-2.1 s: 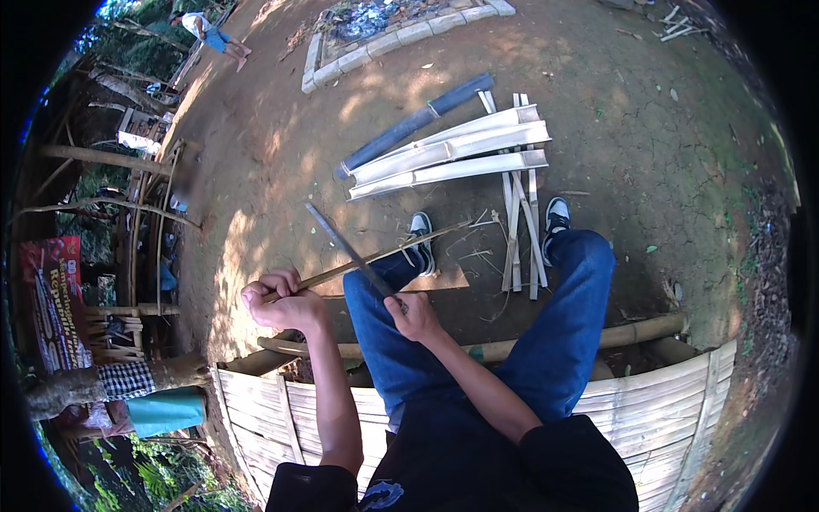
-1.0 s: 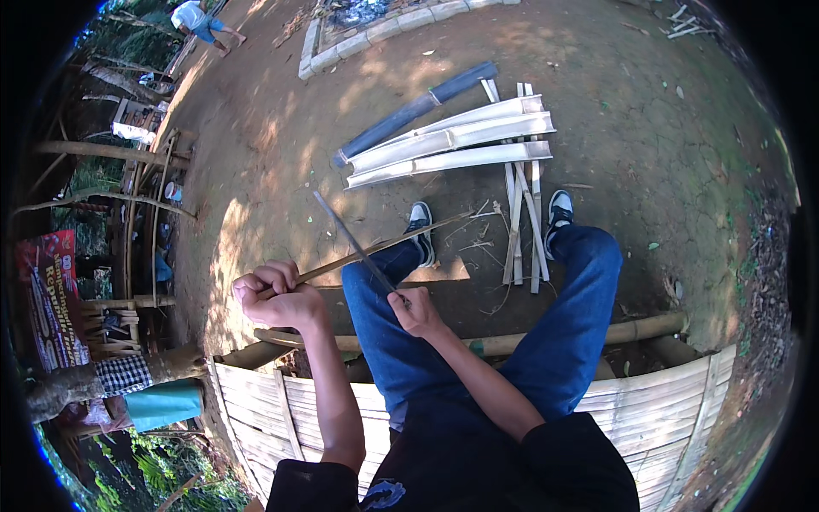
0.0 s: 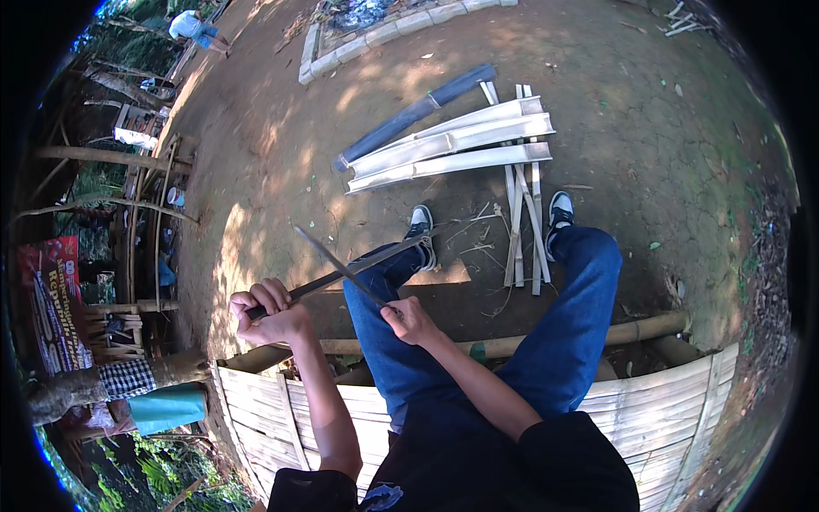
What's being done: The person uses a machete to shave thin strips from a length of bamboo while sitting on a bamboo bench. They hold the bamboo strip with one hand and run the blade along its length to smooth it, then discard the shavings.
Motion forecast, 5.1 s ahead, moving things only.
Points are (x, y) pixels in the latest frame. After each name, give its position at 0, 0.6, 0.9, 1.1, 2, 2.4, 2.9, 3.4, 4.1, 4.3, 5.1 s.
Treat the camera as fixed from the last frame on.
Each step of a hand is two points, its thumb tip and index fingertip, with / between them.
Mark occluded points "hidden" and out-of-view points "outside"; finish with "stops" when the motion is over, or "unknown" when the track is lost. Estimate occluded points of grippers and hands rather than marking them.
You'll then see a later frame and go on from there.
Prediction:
machete: (347, 273) (390, 245) (411, 254) (369, 237) (429, 222) (463, 222) (458, 235) (423, 229) (429, 219) (399, 214) (461, 245)
long thin bamboo strip: (352, 269) (363, 253) (351, 244) (348, 227) (357, 227) (363, 224) (359, 228) (357, 219) (354, 211) stops
left hand: (237, 310)/(252, 305) (229, 301)/(245, 293) (216, 282)/(235, 278) (205, 254)/(226, 252) (195, 246)/(210, 248) (180, 231)/(193, 229) (173, 225)/(187, 225) (179, 211)/(196, 215) (194, 209)/(208, 217) (194, 207)/(209, 215) (192, 203)/(205, 209)
right hand: (383, 309)/(395, 319) (412, 277)/(422, 295) (416, 270)/(419, 296) (394, 270)/(403, 285) (437, 243)/(441, 261) (463, 244)/(466, 262) (455, 249)/(453, 269) (428, 253)/(430, 265) (433, 238)/(438, 258) (410, 238)/(419, 260) (459, 264)/(454, 289)

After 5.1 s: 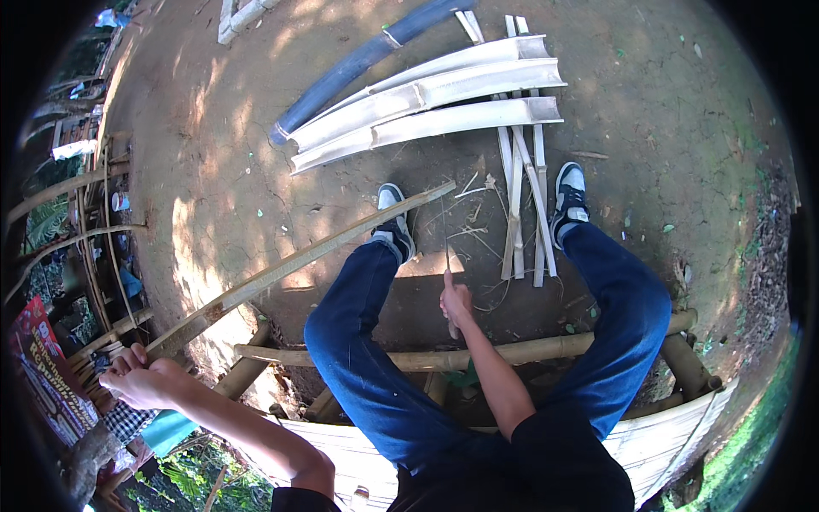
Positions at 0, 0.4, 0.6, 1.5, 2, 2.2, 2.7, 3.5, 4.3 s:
machete: (447, 243) (425, 204) (416, 237) (374, 342) (307, 364) (284, 387) (319, 374) (327, 381) (347, 381)
long thin bamboo strip: (292, 264) (240, 356) (261, 447) (337, 507) (315, 478) (334, 492) (340, 486) (392, 510) (353, 502)
left hand: (96, 371)/(112, 366) (111, 437)/(124, 405) (151, 487)/(156, 466) outside/(258, 503) (198, 495)/(226, 495) (225, 511)/(254, 505) outside/(267, 504) outside outside
right hand: (447, 270)/(443, 300) (432, 246)/(419, 279) (438, 305)/(420, 337) (400, 383)/(406, 404) (356, 406)/(380, 414) (352, 439)/(369, 436) (364, 415)/(383, 425) (383, 434)/(400, 423) (385, 424)/(408, 439)

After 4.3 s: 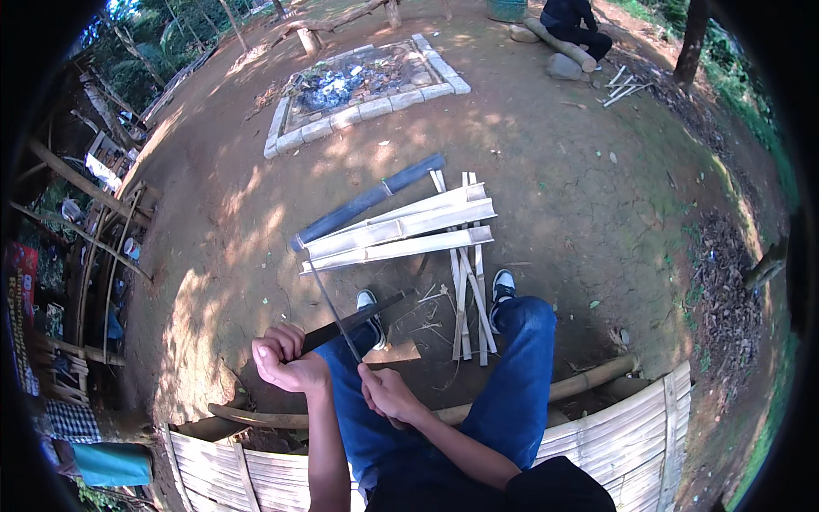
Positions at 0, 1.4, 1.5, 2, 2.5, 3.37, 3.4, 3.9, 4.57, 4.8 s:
machete: (342, 328) (361, 329) (330, 326) (311, 330) (318, 323) (363, 328) (361, 327) (331, 339) (336, 334) (304, 341)
long thin bamboo strip: (346, 323) (347, 327) (349, 327) (350, 328) (343, 328) (333, 328) (331, 328) (336, 340) (334, 332) (340, 330)
right hand: (360, 367)/(373, 400) (373, 358)/(378, 393) (353, 365)/(361, 395) (343, 379)/(359, 404) (345, 369)/(357, 396) (369, 358)/(383, 389) (370, 357)/(385, 389) (362, 375)/(378, 393) (357, 375)/(371, 399) (346, 388)/(363, 400)

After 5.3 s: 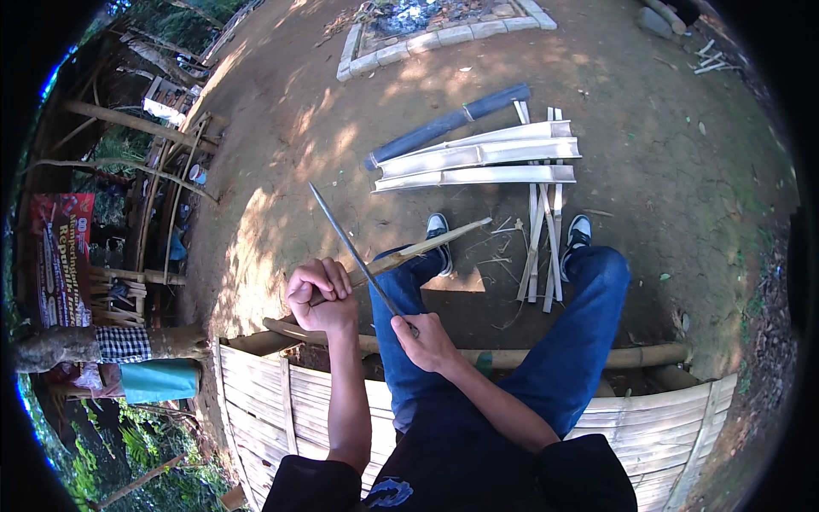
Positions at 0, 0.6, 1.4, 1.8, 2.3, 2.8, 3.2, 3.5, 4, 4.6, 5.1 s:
machete: (362, 262) (359, 259) (358, 252) (380, 258) (376, 262) (378, 259) (407, 252) (407, 249) (403, 256) (410, 257) (390, 268)
left hand: (302, 283)/(325, 293) (323, 294)/(314, 278) (331, 282)/(315, 262) (318, 287)/(306, 271) (308, 290)/(312, 285) (312, 292)/(315, 289) (292, 286)/(297, 288) (300, 280)/(306, 285) (300, 275)/(308, 282) (303, 273)/(313, 280) (299, 280)/(313, 285)
right hand: (393, 317)/(409, 338) (401, 310)/(417, 330) (400, 311)/(416, 329) (409, 311)/(420, 334) (407, 308)/(421, 335) (407, 308)/(422, 328) (420, 291)/(431, 318) (424, 293)/(432, 312) (418, 298)/(424, 311) (426, 294)/(436, 309) (415, 307)/(424, 317)

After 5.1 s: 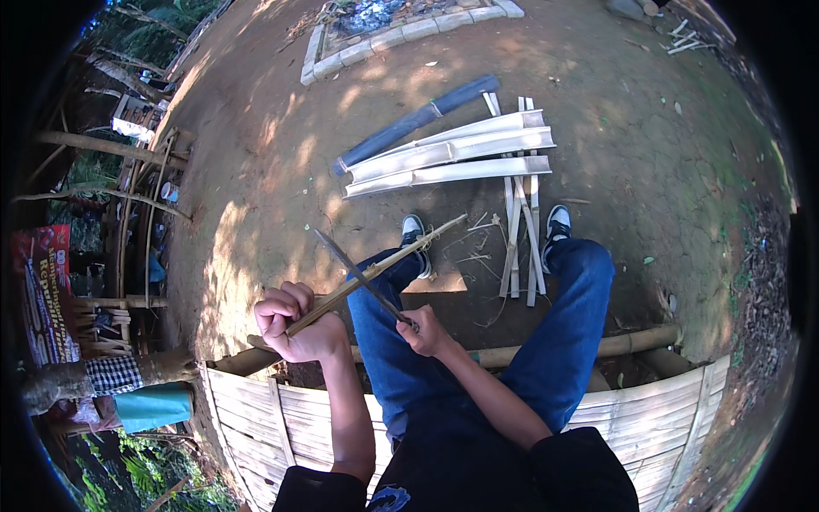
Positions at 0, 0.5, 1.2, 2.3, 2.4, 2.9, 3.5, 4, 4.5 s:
machete: (366, 282) (347, 270) (335, 246) (475, 238) (477, 241) (375, 228) (350, 230) (444, 262) (478, 228)
long thin bamboo strip: (374, 271) (355, 263) (333, 225) (342, 228) (344, 232) (344, 232) (341, 223) (337, 221) (337, 216)
left hand: (271, 315)/(286, 317) (240, 303)/(252, 307) (202, 247)/(215, 249) (180, 236)/(193, 243) (177, 237)/(192, 241) (181, 228)/(183, 236) (187, 226)/(191, 233) (180, 205)/(183, 217) (192, 220)/(199, 229)
right hand: (395, 320)/(406, 328) (380, 307)/(395, 317) (366, 276)/(378, 288) (468, 253)/(469, 277) (481, 255)/(486, 275) (403, 246)/(413, 257) (375, 254)/(389, 268) (451, 281)/(458, 295) (470, 249)/(463, 269)

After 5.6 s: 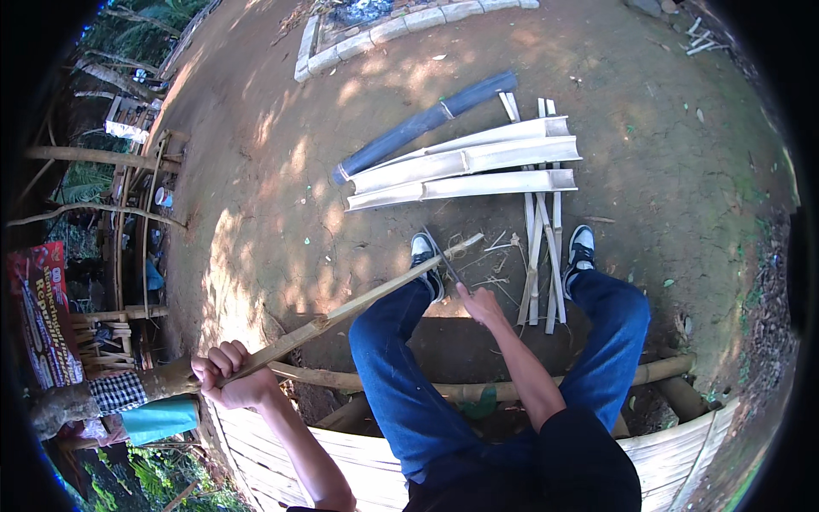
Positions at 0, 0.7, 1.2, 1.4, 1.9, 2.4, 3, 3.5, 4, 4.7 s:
machete: (449, 266) (492, 258) (385, 255) (339, 294) (410, 264) (338, 312) (371, 284) (315, 323) (323, 333) (380, 317)
long thin bamboo strip: (348, 308) (364, 275) (362, 276) (364, 273) (329, 296) (343, 339) (359, 314) (337, 326) (358, 349) (375, 361)
left hand: (205, 369)/(215, 376) (159, 318)/(165, 331) (164, 330)/(167, 335) (176, 334)/(181, 342) (194, 347)/(195, 348) (226, 396)/(229, 390) (216, 386)/(221, 383) (218, 390)/(223, 386) (240, 412)/(247, 408) (237, 424)/(259, 424)
right hand: (458, 282)/(471, 304) (495, 268)/(502, 290) (418, 285)/(428, 298) (399, 310)/(424, 309) (434, 292)/(450, 308) (385, 344)/(402, 346) (406, 323)/(421, 337) (363, 362)/(386, 366) (380, 373)/(401, 375) (417, 361)/(430, 371)

